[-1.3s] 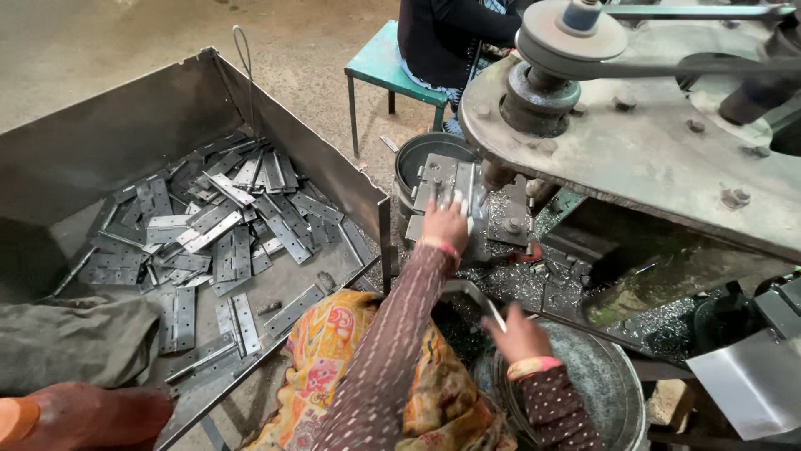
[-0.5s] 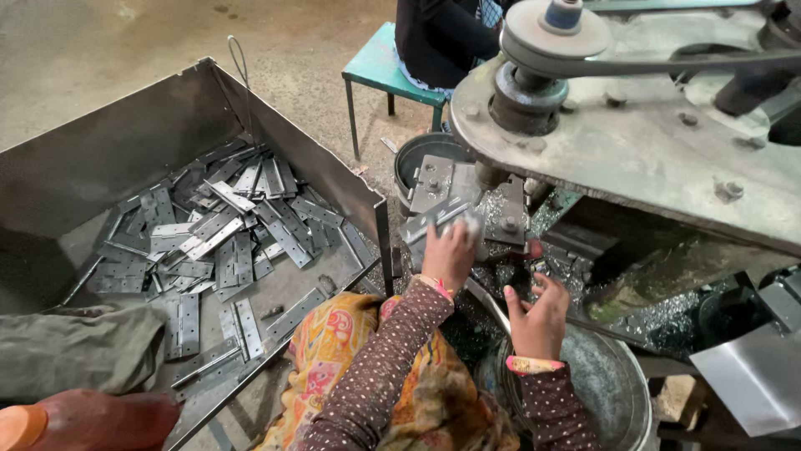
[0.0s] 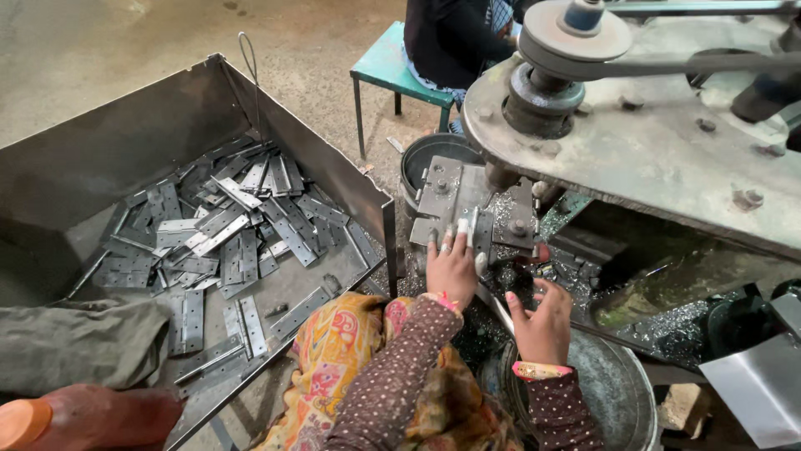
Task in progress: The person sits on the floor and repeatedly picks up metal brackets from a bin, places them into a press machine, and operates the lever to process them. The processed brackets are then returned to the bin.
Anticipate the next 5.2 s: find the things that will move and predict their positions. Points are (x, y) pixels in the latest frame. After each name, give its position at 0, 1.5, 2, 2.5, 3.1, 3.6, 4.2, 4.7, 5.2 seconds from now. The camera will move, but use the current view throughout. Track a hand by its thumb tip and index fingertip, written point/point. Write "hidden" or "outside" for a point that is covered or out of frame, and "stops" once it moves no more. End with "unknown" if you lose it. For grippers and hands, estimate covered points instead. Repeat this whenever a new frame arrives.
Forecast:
metal press lever: (493, 304) (481, 330) (482, 328) (490, 314) (491, 296) (485, 303) (498, 285) stops
steel hinge bracket: (474, 234) (468, 216) (468, 203) (474, 180) (471, 176) (466, 173) (475, 173) stops
steel hinge bracket: (299, 313) (299, 313) (299, 313) (299, 313) (299, 313) (299, 313) (314, 293) (316, 287) (300, 279)
left hand: (472, 258)/(467, 238) (472, 243)/(462, 232) (470, 242)/(467, 235) (471, 231)/(474, 219) (473, 215)/(471, 213) (468, 207)/(466, 204) (312, 298)/(312, 287) (313, 292)/(312, 286) (305, 288)/(296, 268)
right hand: (508, 293)/(539, 280) (481, 357)/(501, 345) (481, 357)/(502, 345) (491, 342)/(513, 340) (491, 335)/(515, 331) (490, 341)/(512, 338) (508, 327)/(539, 327) stops

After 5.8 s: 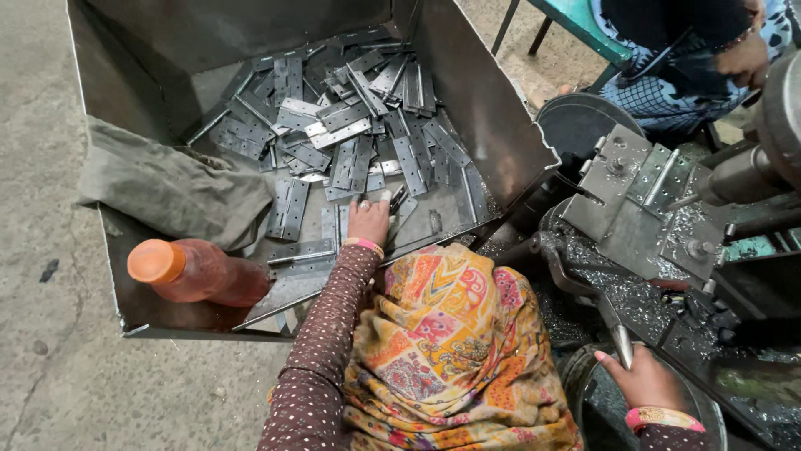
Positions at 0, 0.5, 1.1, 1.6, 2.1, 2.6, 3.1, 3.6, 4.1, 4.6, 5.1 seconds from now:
metal press lever: (601, 302) (584, 311) (591, 318) (576, 336) (575, 331) (572, 334) (576, 333) (635, 344) (627, 334) (597, 328) (585, 318)
steel hinge bracket: (396, 213) (536, 209) (632, 246) (637, 249) (637, 219) (642, 209) (642, 188) (629, 279) (600, 227) (625, 238) (630, 218)
left hand: (383, 212)/(384, 196) (511, 198)/(515, 172) (613, 278)/(608, 254) (616, 270)/(613, 250) (601, 259)/(603, 243) (610, 258)/(605, 247) (615, 222)/(615, 209) (603, 291)/(607, 275) (618, 256)/(614, 248) (609, 268)/(609, 250) (621, 245)/(614, 232)
right hand: (599, 354)/(630, 362) (575, 355)/(603, 363) (576, 350)/(608, 351) (561, 369)/(587, 368) (558, 370)/(585, 372) (555, 373)/(575, 375) (558, 368)/(581, 370) (668, 337)/(700, 340) (662, 336)/(695, 337) (586, 352)/(630, 341) (563, 353)/(598, 339)

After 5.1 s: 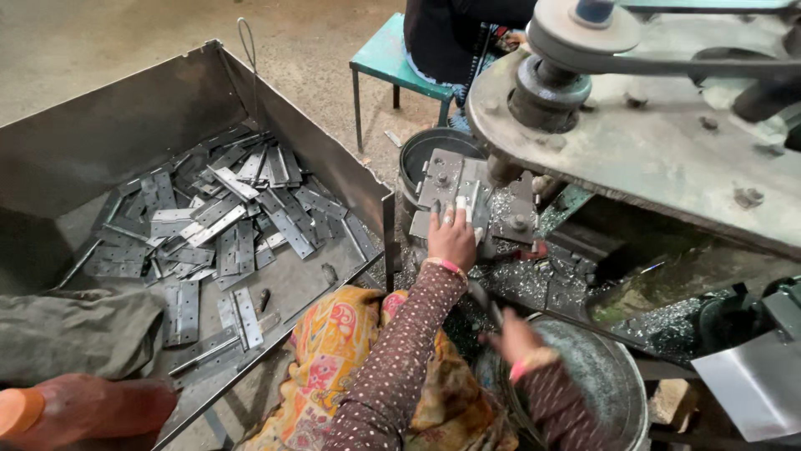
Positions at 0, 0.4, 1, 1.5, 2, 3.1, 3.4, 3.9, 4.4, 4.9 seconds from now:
metal press lever: (486, 302) (482, 295) (487, 295) (487, 311) (487, 312) (505, 288) (508, 286) (505, 283) (480, 296) (487, 308)
steel hinge bracket: (473, 208) (471, 209) (471, 211) (473, 207) (478, 200) (472, 178) stops
steel hinge bracket: (205, 356) (205, 356) (205, 356) (205, 356) (205, 356) (218, 338) (212, 343) (219, 331) (285, 250) (471, 243)
left hand: (470, 232)/(464, 223) (470, 230)/(459, 226) (470, 234)/(459, 229) (471, 240)/(462, 230) (474, 240)/(471, 223) (229, 329)/(220, 314) (226, 358)/(223, 315) (239, 355)/(229, 320) (318, 274)/(296, 236) (474, 269)/(466, 241)
right hand: (479, 340)/(503, 317) (486, 330)/(506, 319) (482, 327)/(509, 315) (482, 343)/(507, 327) (479, 343)/(505, 331) (513, 329)/(538, 331) (519, 329)/(545, 331) (512, 324)/(538, 330) (484, 333)/(508, 331) (488, 341)/(507, 331)

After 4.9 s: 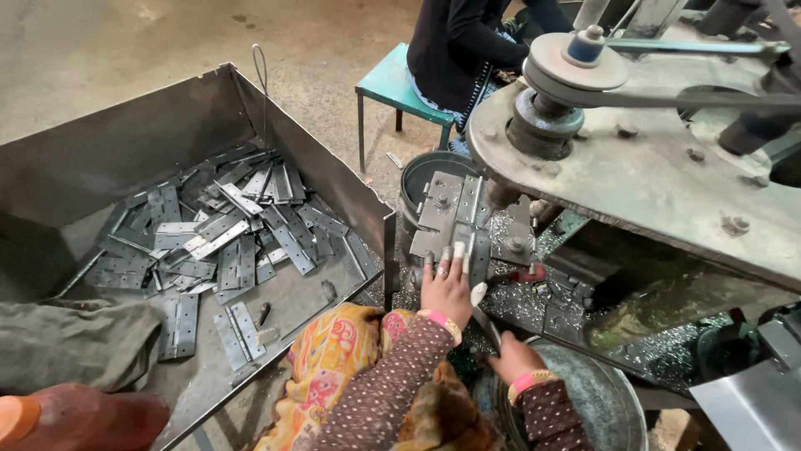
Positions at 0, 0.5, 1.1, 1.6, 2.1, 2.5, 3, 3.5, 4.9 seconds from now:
metal press lever: (484, 323) (482, 340) (486, 335) (486, 331) (486, 338) (492, 316) (492, 319) (496, 318) (482, 337)
steel hinge bracket: (469, 257) (473, 242) (475, 225) (478, 208) (478, 202) (471, 251) (465, 240) (468, 238) (477, 213)
left hand: (472, 283)/(464, 256) (470, 269)/(463, 259) (476, 257)/(468, 248) (474, 246)/(472, 240) (472, 229)/(468, 229) (472, 282)/(468, 259) (484, 244)/(478, 234) (466, 283)/(459, 267) (478, 244)/(473, 229)
right hand: (485, 357)/(504, 348) (479, 371)/(498, 368) (480, 369)/(496, 363) (479, 367)/(499, 364) (483, 371)/(501, 366) (508, 298)/(533, 291) (520, 300)/(546, 290) (517, 301)/(538, 292) (481, 373)/(500, 365)

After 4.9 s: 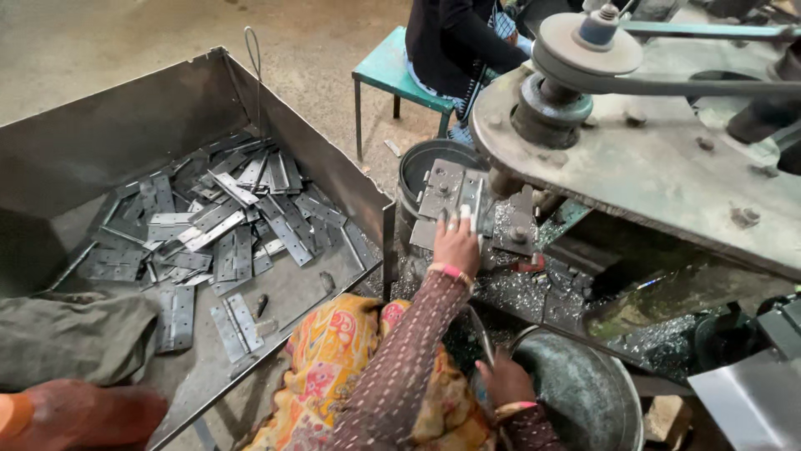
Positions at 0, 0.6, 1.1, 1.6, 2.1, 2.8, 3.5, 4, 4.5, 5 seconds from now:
metal press lever: (479, 330) (481, 327) (496, 313) (512, 298) (488, 310) (489, 309) (486, 327) (489, 310) (488, 313) (488, 318)
steel hinge bracket: (477, 205) (465, 192) (482, 184) (482, 184) (482, 184) (482, 184) (482, 184) hidden hidden hidden
steel hinge bracket: (175, 318) (175, 318) (175, 318) (177, 291) (370, 239) (483, 232) (479, 221) (478, 212) (484, 200) (483, 190)
left hand: (477, 236)/(471, 221) (464, 229)/(464, 221) (229, 279)/(225, 280) (202, 295)/(203, 297) (360, 239)/(359, 219) (479, 257)/(472, 249) (480, 242)/(471, 231) (477, 244)/(467, 239) (483, 231)/(476, 224) (475, 221)/(471, 219)

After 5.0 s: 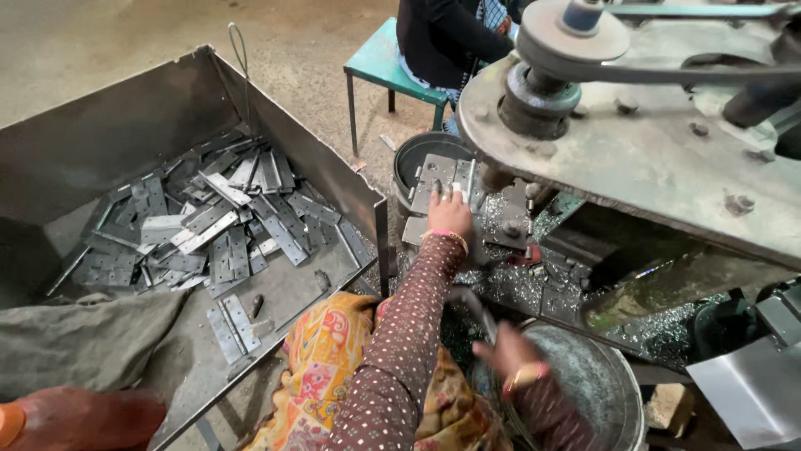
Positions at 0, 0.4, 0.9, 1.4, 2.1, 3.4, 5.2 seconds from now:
metal press lever: (482, 313) (480, 301) (490, 305) (491, 304) (480, 313) (476, 322) (509, 305)
steel hinge bracket: (468, 185) (465, 194) (469, 251) (450, 226) (469, 226) (469, 198) (500, 181)
steel hinge bracket: (228, 257) (228, 257) (228, 257) (228, 257) (228, 257) (228, 257) (254, 253)
left hand: (465, 216)/(461, 214) (466, 228)/(462, 222) (468, 262)/(468, 253) (447, 252)/(435, 230) (461, 248)/(459, 240) (468, 230)/(463, 225) (255, 262)/(238, 252)
right hand: (474, 347)/(499, 342) (487, 316)/(510, 315) (512, 290)/(542, 279) (506, 297)/(531, 285) (478, 351)/(501, 332) (475, 353)/(495, 349) (512, 337)/(535, 333)

